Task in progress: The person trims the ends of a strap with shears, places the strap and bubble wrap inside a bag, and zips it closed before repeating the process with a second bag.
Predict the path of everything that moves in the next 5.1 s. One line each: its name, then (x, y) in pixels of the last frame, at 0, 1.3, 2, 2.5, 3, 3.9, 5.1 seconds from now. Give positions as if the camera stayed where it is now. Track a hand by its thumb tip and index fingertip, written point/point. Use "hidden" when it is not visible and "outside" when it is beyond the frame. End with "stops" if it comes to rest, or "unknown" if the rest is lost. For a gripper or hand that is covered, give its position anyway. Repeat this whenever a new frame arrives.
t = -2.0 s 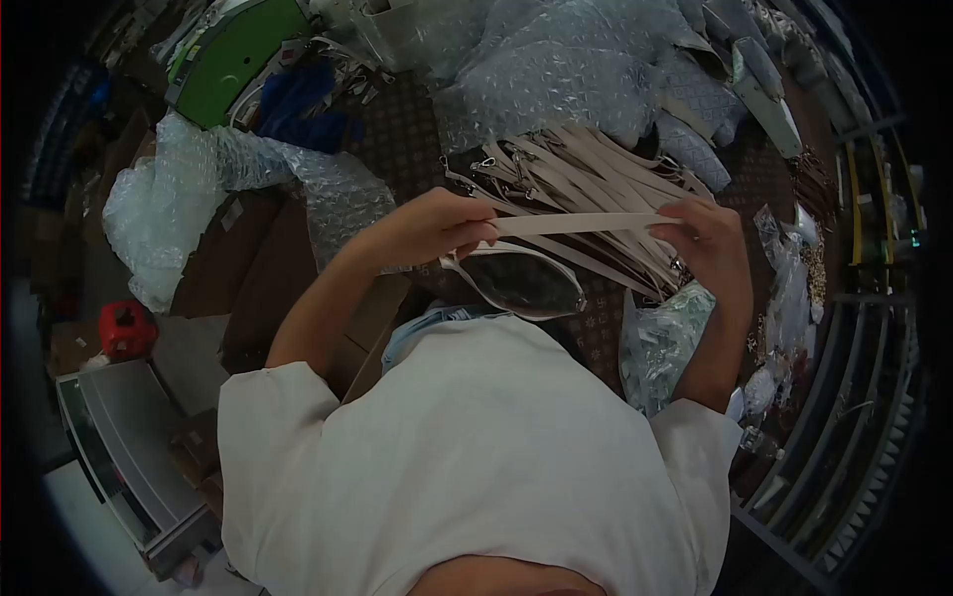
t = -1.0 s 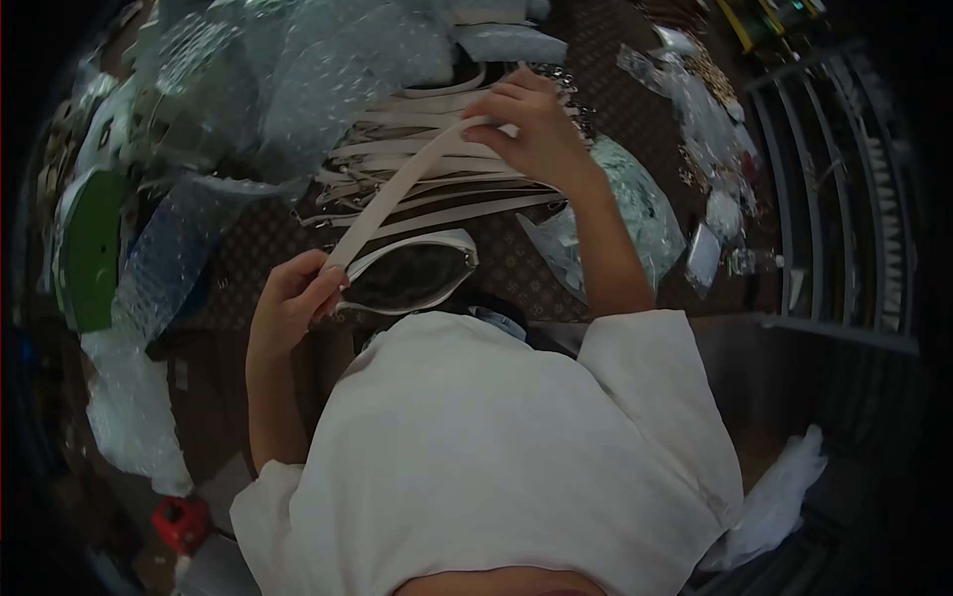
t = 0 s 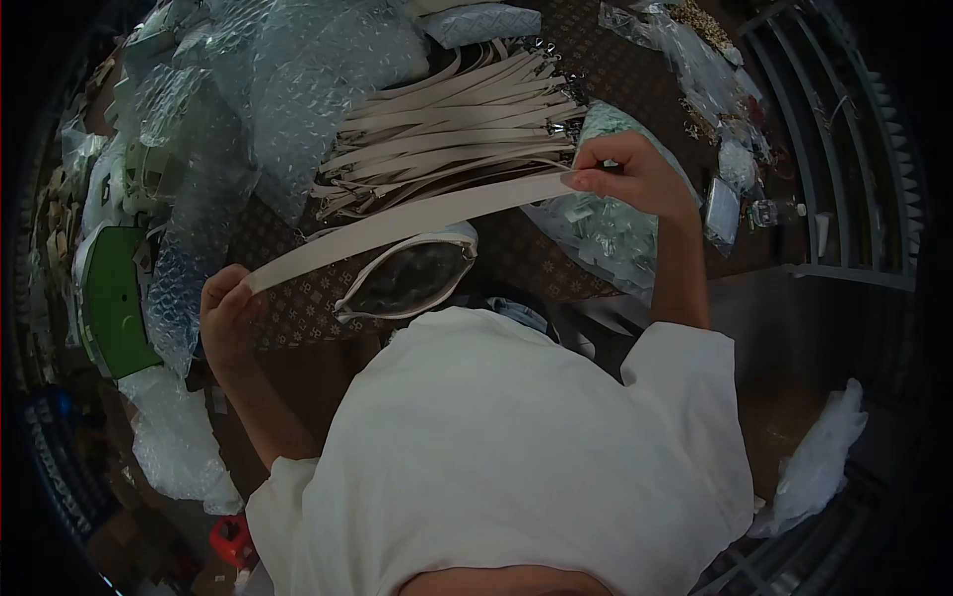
beige strap with metal clasps: (417, 218) (637, 108) (645, 117) stops
beige strap with metal clasps: (449, 209) (449, 209) (413, 224) (430, 205) (433, 218) (443, 219) (428, 133)
left hand: (240, 282)/(248, 297) (370, 268)/(373, 265) (360, 208)/(352, 178) (323, 303)/(327, 311) (330, 327)/(346, 326) (351, 343)/(360, 333) (371, 238)/(378, 248)
right hand: (576, 190)/(581, 186) (612, 123)/(618, 118) (438, 211)/(437, 203) (561, 110)/(562, 113) (562, 101)/(562, 106) (548, 104)/(548, 103) (702, 175)/(706, 178)

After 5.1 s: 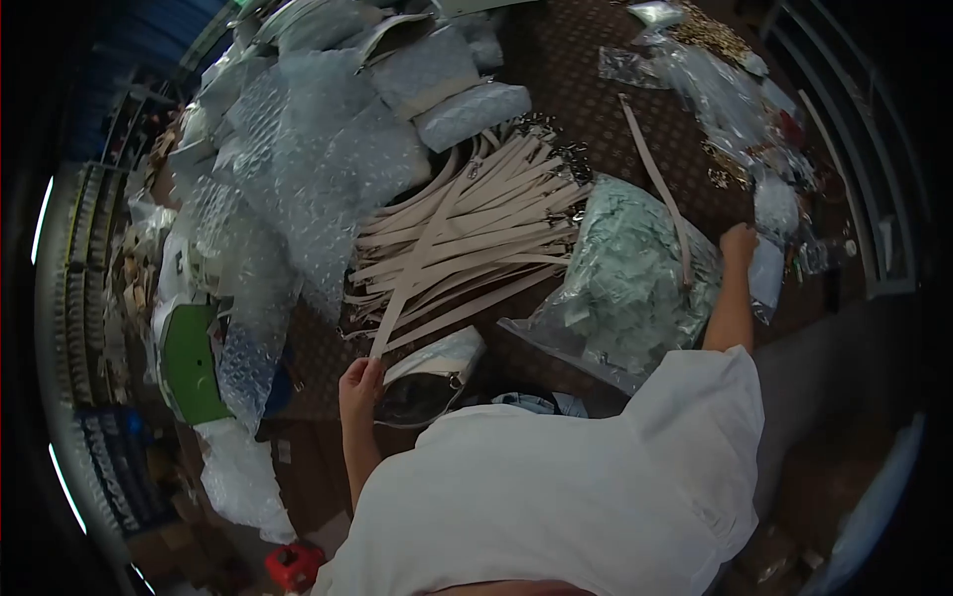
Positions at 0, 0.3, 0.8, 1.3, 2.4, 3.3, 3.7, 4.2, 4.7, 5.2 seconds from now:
beige strap with metal clasps: (421, 253) (414, 266) (385, 298) (334, 375) (324, 389) (331, 391) (340, 384) stops
black thread snips: hidden hidden (517, 291) (386, 412) (372, 415) (340, 384) (350, 371) (354, 351) (359, 360) (359, 367)
left hand: (372, 358)/(379, 365) (377, 363)/(386, 368) (365, 375)/(377, 369) (340, 432)/(352, 420) (332, 435)/(341, 432) (339, 437)/(352, 429) (347, 418)/(331, 403) (336, 429)/(349, 418) (336, 431)/(349, 430) (340, 432)/(354, 427)
right hand: (734, 232)/(740, 233) (725, 202)/(731, 202) (515, 300)/(501, 288) (384, 424)/(360, 399) (386, 428)/(349, 411) (326, 412)/(337, 419) (334, 392)/(357, 409) (348, 379)/(349, 382) (347, 390)/(350, 390) (340, 398)/(355, 398)

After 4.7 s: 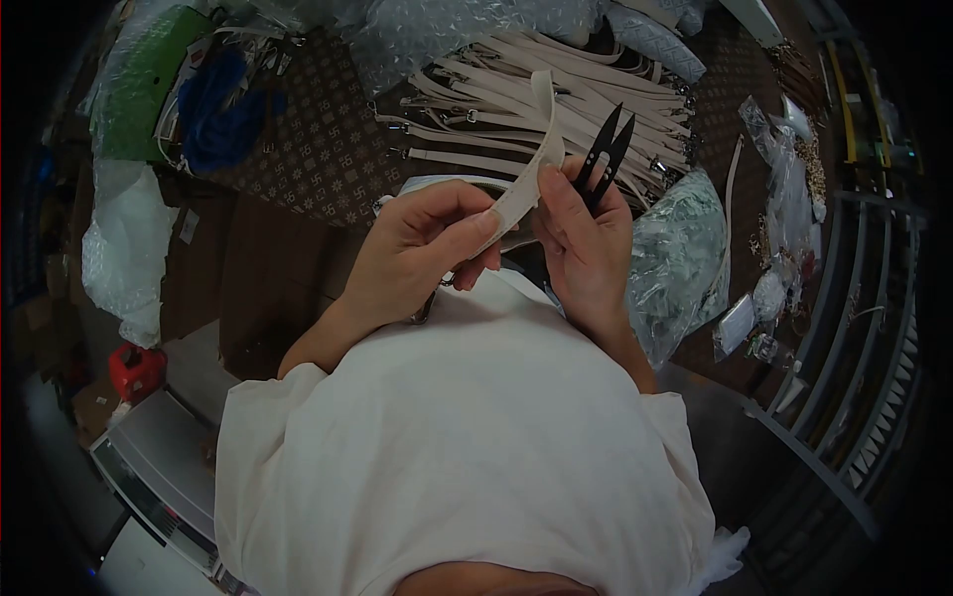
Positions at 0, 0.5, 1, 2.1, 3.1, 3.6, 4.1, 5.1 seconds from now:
beige strap with metal clasps: (536, 174) (539, 172) (534, 166) (526, 156) (530, 158) (536, 162) (523, 155) (529, 221)
black thread snips: (603, 156) (605, 164) (576, 180) hidden (623, 165) (613, 220) (606, 226) (659, 195)
left hand: (485, 218)/(502, 229) (480, 223)/(502, 228) (484, 225)/(507, 211) (477, 212)/(499, 200) (473, 212)/(502, 201) (480, 220)/(510, 201) (471, 218)/(490, 214) (475, 272)/(503, 261)
right hand: (553, 175)/(548, 177) (552, 179)/(553, 192) (542, 197)/(549, 184) unknown

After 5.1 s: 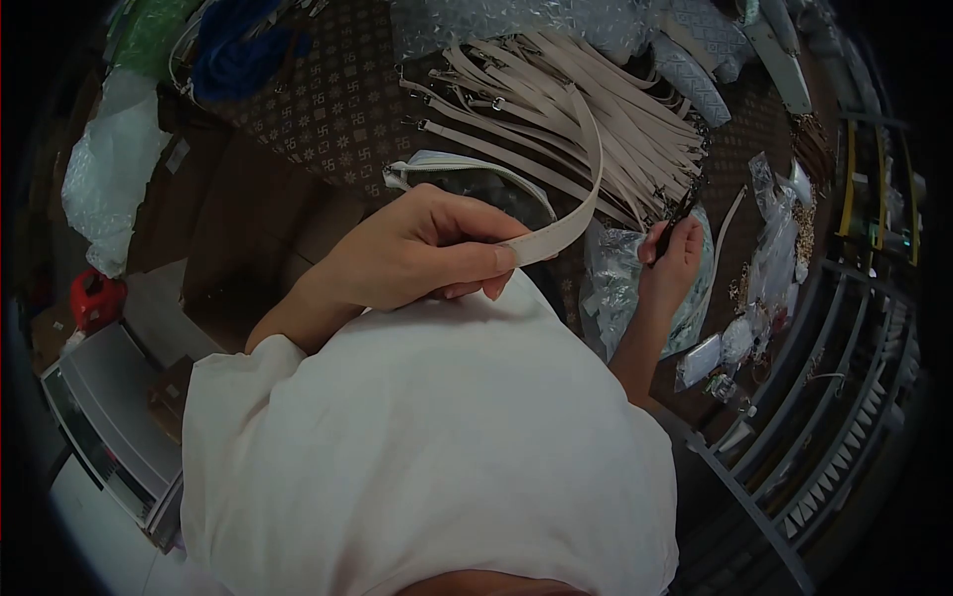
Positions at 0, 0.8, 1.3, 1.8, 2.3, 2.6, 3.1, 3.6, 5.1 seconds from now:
beige strap with metal clasps: (573, 223) (593, 207) (597, 212) (578, 240) (583, 213) (580, 190) (565, 187) (570, 201) (582, 207)
black thread snips: (672, 226) (560, 252) (560, 257) (631, 220) (616, 234) (611, 239) (605, 244) stops
left hand: (509, 263)/(536, 257) (513, 269)/(529, 267) (513, 269)/(537, 267) (516, 266)/(538, 269) (530, 218)/(535, 241) (442, 222)/(445, 238) (334, 212)/(334, 222) (331, 232)/(333, 235) (514, 272)/(527, 251)
right hand: (691, 224)/(670, 213) (572, 279)/(578, 224) (574, 276)/(579, 232) (617, 236)/(632, 196) (596, 232)/(576, 219) (645, 174)/(627, 169) (736, 192)/(720, 181) (746, 214)/(733, 192) (720, 181)/(700, 176)

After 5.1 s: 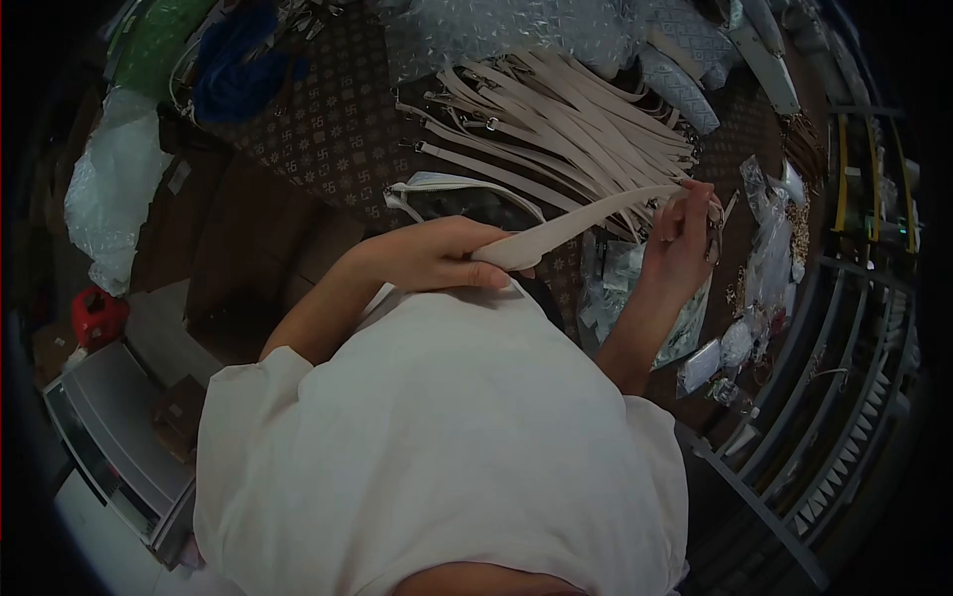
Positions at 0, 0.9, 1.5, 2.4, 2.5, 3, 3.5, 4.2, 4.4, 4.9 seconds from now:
beige strap with metal clasps: (573, 223) (508, 148) (496, 240) hidden hidden hidden hidden hidden hidden hidden
grey patterned zip pouch with beige trim: (469, 206) (469, 206) (476, 214) (481, 215) (481, 214) (462, 215) (461, 215) (458, 216) (456, 218) (412, 209)
left hand: (511, 289)/(523, 268) (463, 167)/(505, 164) (478, 248)/(468, 247) (459, 233)/(462, 231) (457, 230)/(462, 227) (400, 215)/(397, 200) (392, 217)/(404, 199) (377, 212)/(372, 205) (378, 213)/(378, 200) (322, 230)/(322, 222)
right hand: (706, 190)/(686, 186) (526, 180)/(484, 216) (499, 265)/(498, 260) (503, 264)/(504, 261) (500, 262)/(501, 257) (440, 229)/(438, 217) (405, 223)/(407, 206) (390, 213)/(386, 204) (388, 214)/(393, 207) (509, 196)/(530, 202)

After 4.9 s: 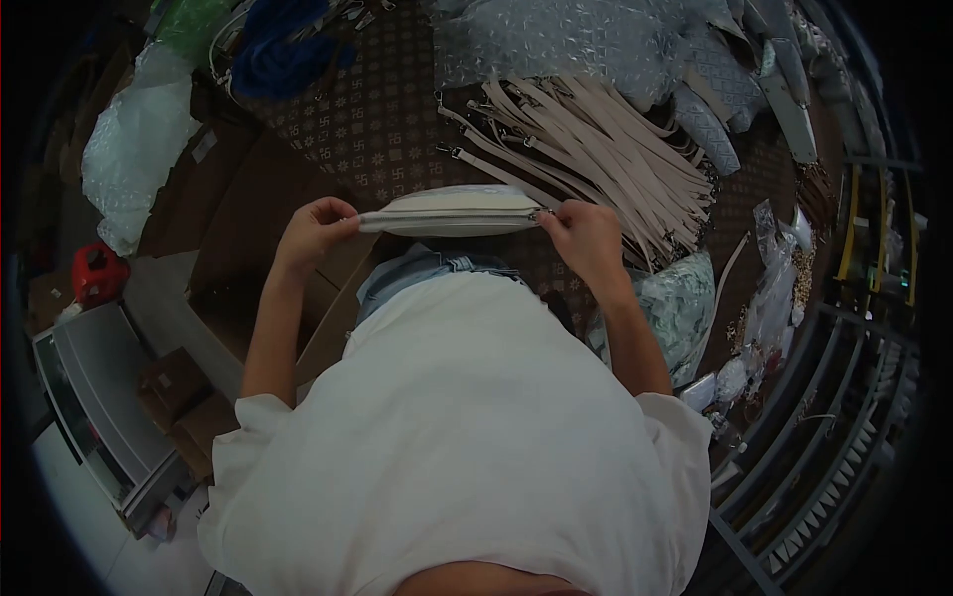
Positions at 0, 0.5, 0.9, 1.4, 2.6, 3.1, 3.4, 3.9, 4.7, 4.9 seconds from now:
grey patterned zip pouch with beige trim: (453, 213) (498, 200) (499, 154) (436, 166) hidden hidden hidden hidden hidden hidden
grey patterned zip pouch with beige trim: (706, 128) (706, 128) (706, 128) (706, 128) (708, 120) (719, 186) (610, 204) (525, 236) (540, 249) (539, 239)
left hand: (358, 220)/(358, 212) (482, 148)/(534, 176) (481, 115)/(532, 127) (414, 151)/(453, 151) (414, 108)/(405, 84) (413, 108)/(405, 84) (473, 138)/(478, 108) (492, 191)/(486, 164) (483, 215)/(497, 214) (487, 229)/(515, 217)
right hand: (546, 214)/(564, 222) (534, 108)/(538, 114) (602, 41)/outside (440, 127)/(473, 77) (705, 105)/(692, 121) (738, 235)/(728, 227) (645, 277)/(611, 250) (638, 306)/(641, 307) (628, 360)/(631, 363) (631, 345)/(642, 347)

